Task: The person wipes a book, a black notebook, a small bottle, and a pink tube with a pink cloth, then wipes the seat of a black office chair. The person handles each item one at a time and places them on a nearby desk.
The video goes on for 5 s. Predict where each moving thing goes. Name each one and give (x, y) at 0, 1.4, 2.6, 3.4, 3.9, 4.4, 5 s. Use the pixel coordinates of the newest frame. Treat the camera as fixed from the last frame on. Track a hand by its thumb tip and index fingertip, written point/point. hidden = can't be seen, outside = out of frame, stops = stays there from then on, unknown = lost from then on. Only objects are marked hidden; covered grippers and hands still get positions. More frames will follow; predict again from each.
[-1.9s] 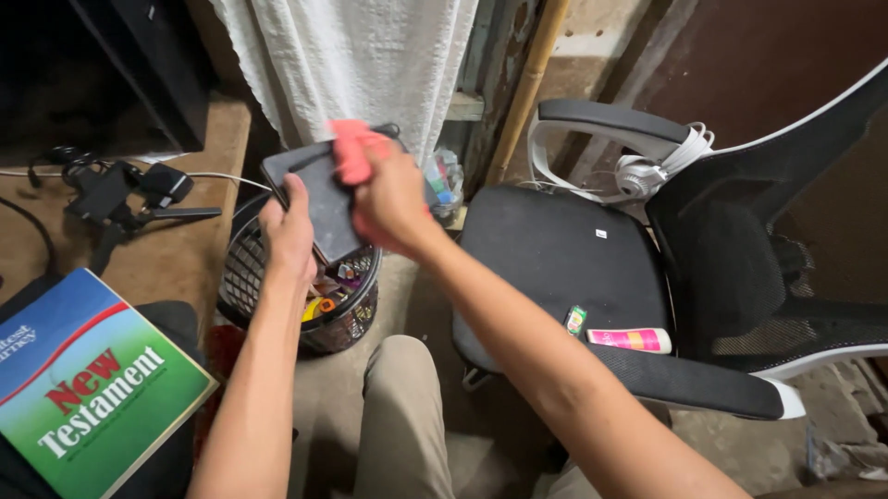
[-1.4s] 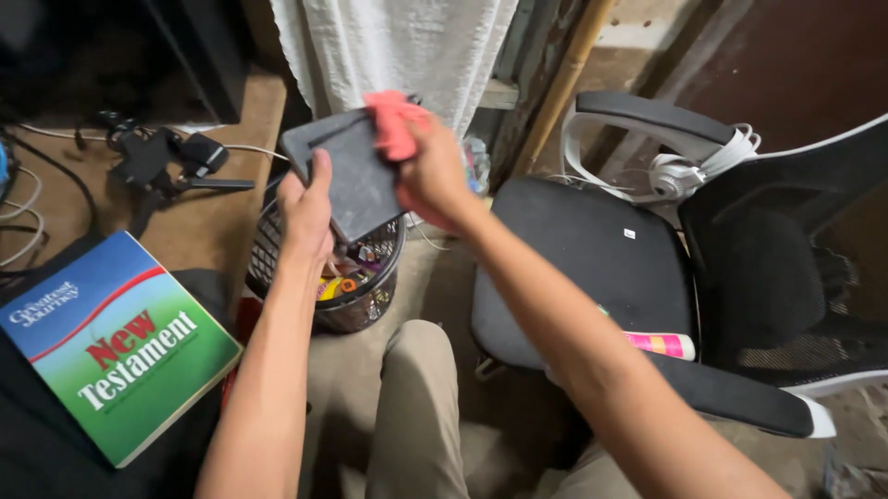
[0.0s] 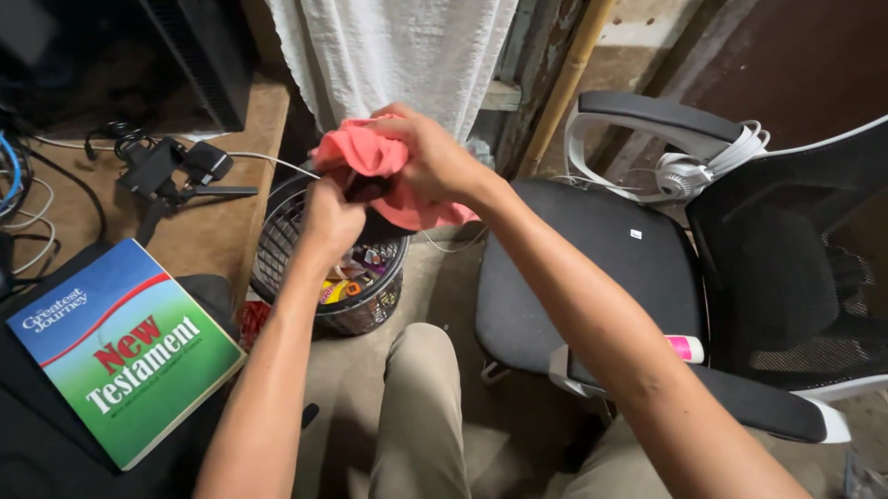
black notebook: (372, 201) (370, 189) (360, 197) (334, 187) (273, 224) (188, 299) (136, 337)
pink cloth: (377, 166) (405, 163) (458, 183) (444, 200) (383, 222) (312, 274) (264, 311)
left hand: (378, 183)/(371, 180) (357, 171)/(340, 161) (334, 188)/(316, 178) (291, 171)/(276, 175) (209, 205)/(179, 215) (109, 274)/(78, 286) (62, 312)/(7, 336)
right hand: (381, 177)/(359, 146) (411, 163)/(410, 135) (454, 177)/(459, 168) (410, 174)/(424, 171) (353, 196)/(367, 184) (275, 250)/(284, 240) (225, 291)/(239, 280)

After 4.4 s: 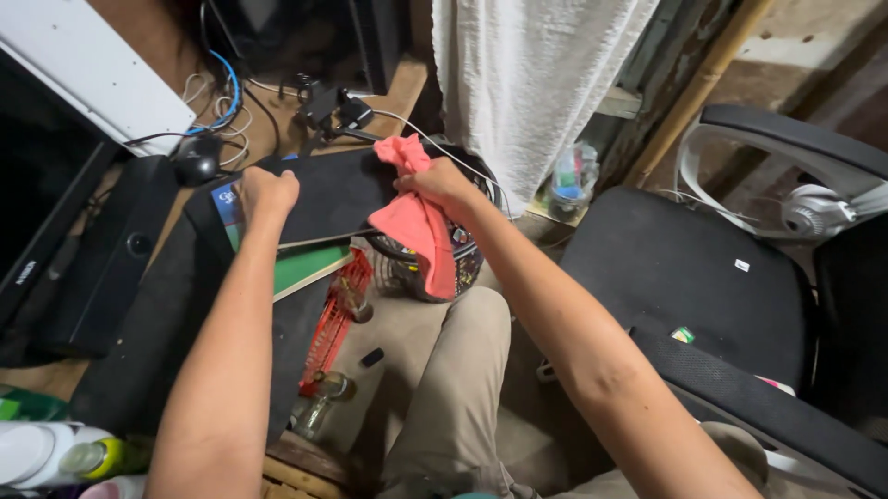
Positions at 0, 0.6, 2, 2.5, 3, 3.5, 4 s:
black notebook: (330, 197) (295, 215) (266, 241) stops
pink cloth: (416, 215) (373, 235) (626, 226) (688, 270) (704, 306) (758, 336) (760, 351)
left hand: (281, 172)/(259, 178) (246, 193)/(211, 201) (622, 192)/(619, 182) (702, 240)/(694, 236) (716, 276)/(713, 276) (684, 337)/(693, 322) (676, 349)/(673, 331)
right hand: (395, 186)/(402, 182) (350, 209)/(361, 206) (627, 204)/(628, 199) (695, 246)/(699, 240) (712, 280)/(715, 278) (768, 326)/(765, 318) (771, 336)/(764, 325)

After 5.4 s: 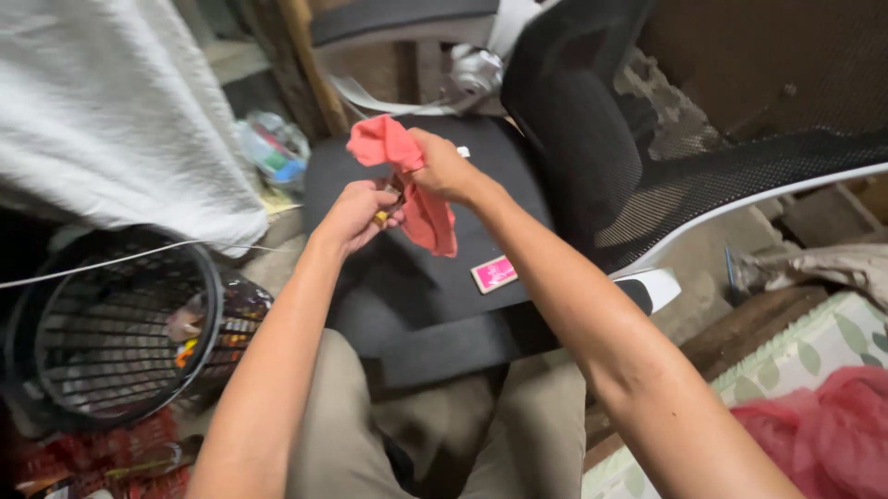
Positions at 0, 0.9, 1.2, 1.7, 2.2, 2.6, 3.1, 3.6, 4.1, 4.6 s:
pink cloth: (409, 183) (121, 265) (60, 280) outside outside outside (8, 340) (68, 345) outside outside
small bottle with yellow cap: (388, 202) (22, 256) outside outside outside outside outside outside outside hidden
left hand: (402, 195)/(405, 192) (80, 212)/(105, 220) outside/(0, 215) outside outside outside outside outside outside outside
right hand: (399, 162)/(398, 155) (59, 246)/(65, 237) (4, 250)/outside outside outside outside outside (25, 344)/(35, 334) outside outside

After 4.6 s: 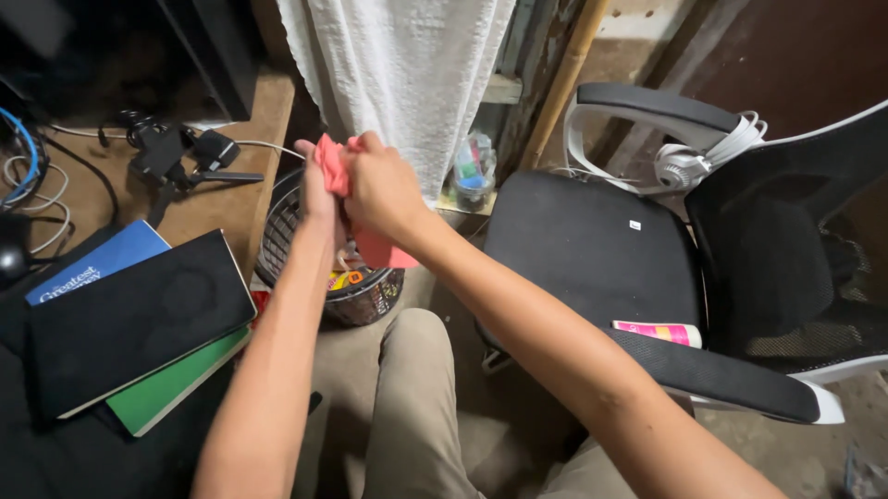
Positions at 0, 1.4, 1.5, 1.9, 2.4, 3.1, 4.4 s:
pink cloth: (350, 194) (406, 168) (393, 179) (379, 197) (360, 185) (369, 230) (357, 221)
small bottle with yellow cap: hidden (357, 158) (365, 158) (330, 139) (309, 142) (305, 157) (286, 158)
left hand: (306, 133)/(355, 152) (381, 191)/(382, 160) (380, 194)/(386, 129) (328, 120)/(362, 133) (323, 123)/(343, 125) (281, 137)/(324, 150) (323, 152)/(291, 151)
right hand: (355, 194)/(350, 184) (360, 124)/(371, 137) (359, 135)/(373, 151) (356, 186)/(365, 180) (339, 165)/(340, 156) (355, 224)/(337, 208) (313, 164)/(322, 172)

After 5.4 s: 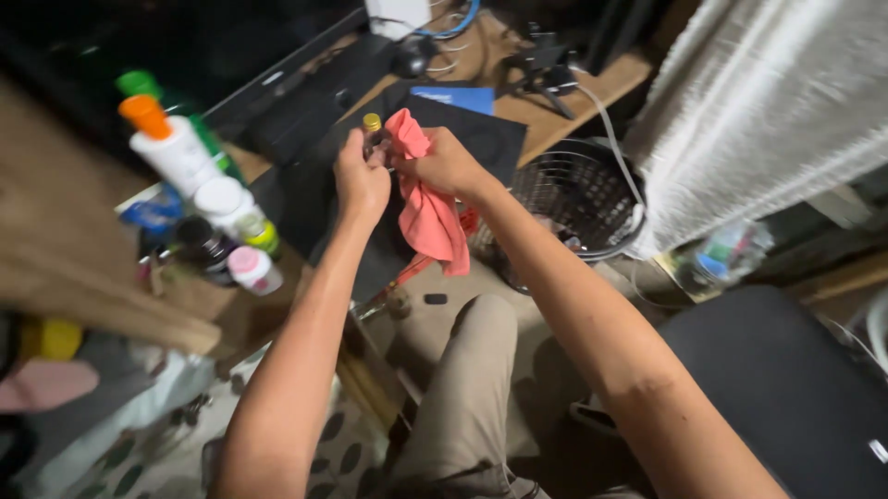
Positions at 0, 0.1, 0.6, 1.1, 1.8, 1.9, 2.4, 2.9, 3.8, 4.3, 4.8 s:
pink cloth: (427, 205) (411, 203) (369, 219) (359, 225) (372, 223) (381, 223) (490, 220) (639, 266) (771, 395) (855, 489) outside
small bottle with yellow cap: (375, 140) (358, 147) (304, 165) (286, 169) (293, 179) (294, 181) (299, 189) hidden hidden hidden hidden
left hand: (384, 145)/(381, 136) (364, 151)/(362, 143) (309, 173)/(305, 165) (294, 169)/(288, 165) (331, 178)/(303, 144) (329, 165)/(316, 133) (490, 130)/(475, 107) (652, 195)/(652, 172) (801, 353)/(802, 345) (836, 446)/(847, 434) outside
right hand: (384, 169)/(394, 164) (375, 171)/(382, 167) (321, 189)/(326, 185) (311, 199)/(314, 195) (330, 186)/(332, 187) (340, 184)/(342, 184) (470, 170)/(471, 171) (647, 212)/(644, 217) (817, 353)/(800, 349) outside outside

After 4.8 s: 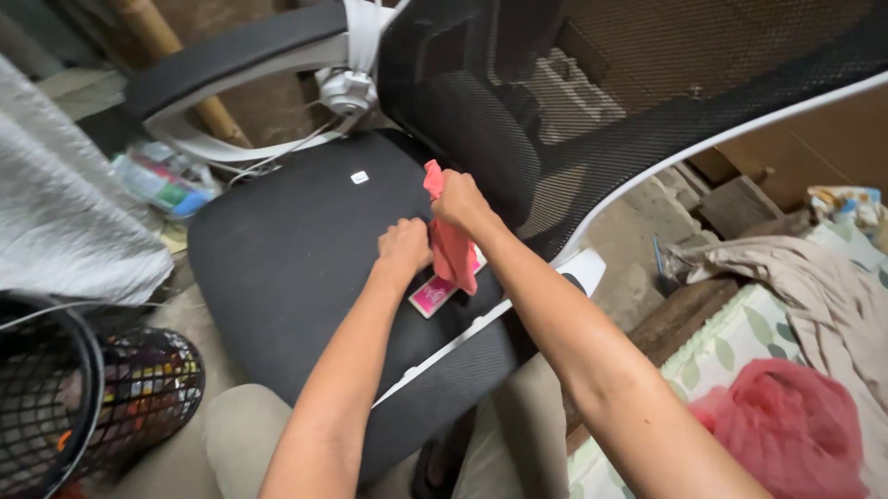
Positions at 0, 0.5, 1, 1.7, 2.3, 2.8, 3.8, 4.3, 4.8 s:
pink cloth: (450, 238) (475, 255) (478, 266) (476, 270) (404, 259) (264, 277) (102, 244) (123, 203) (137, 254)
pink tube with white cap: (438, 290) (438, 290) (448, 306) (438, 266) (337, 251) (106, 200) (60, 321) (2, 407) (95, 330)
left hand: (425, 251)/(414, 233) (450, 273)/(436, 253) (460, 283)/(451, 268) (424, 285)/(418, 275) (333, 268)/(329, 257) (183, 163)/(133, 155) (59, 223)/(134, 219) (5, 242)/(169, 267) (86, 229)/(166, 237)
right hand: (435, 199)/(439, 192) (461, 215)/(465, 209) (464, 228)/(468, 216) (463, 237)/(470, 221) (368, 247)/(375, 230) (201, 251)/(230, 222) (140, 260)/(112, 251) (168, 207)/(138, 202) (168, 265)/(143, 264)

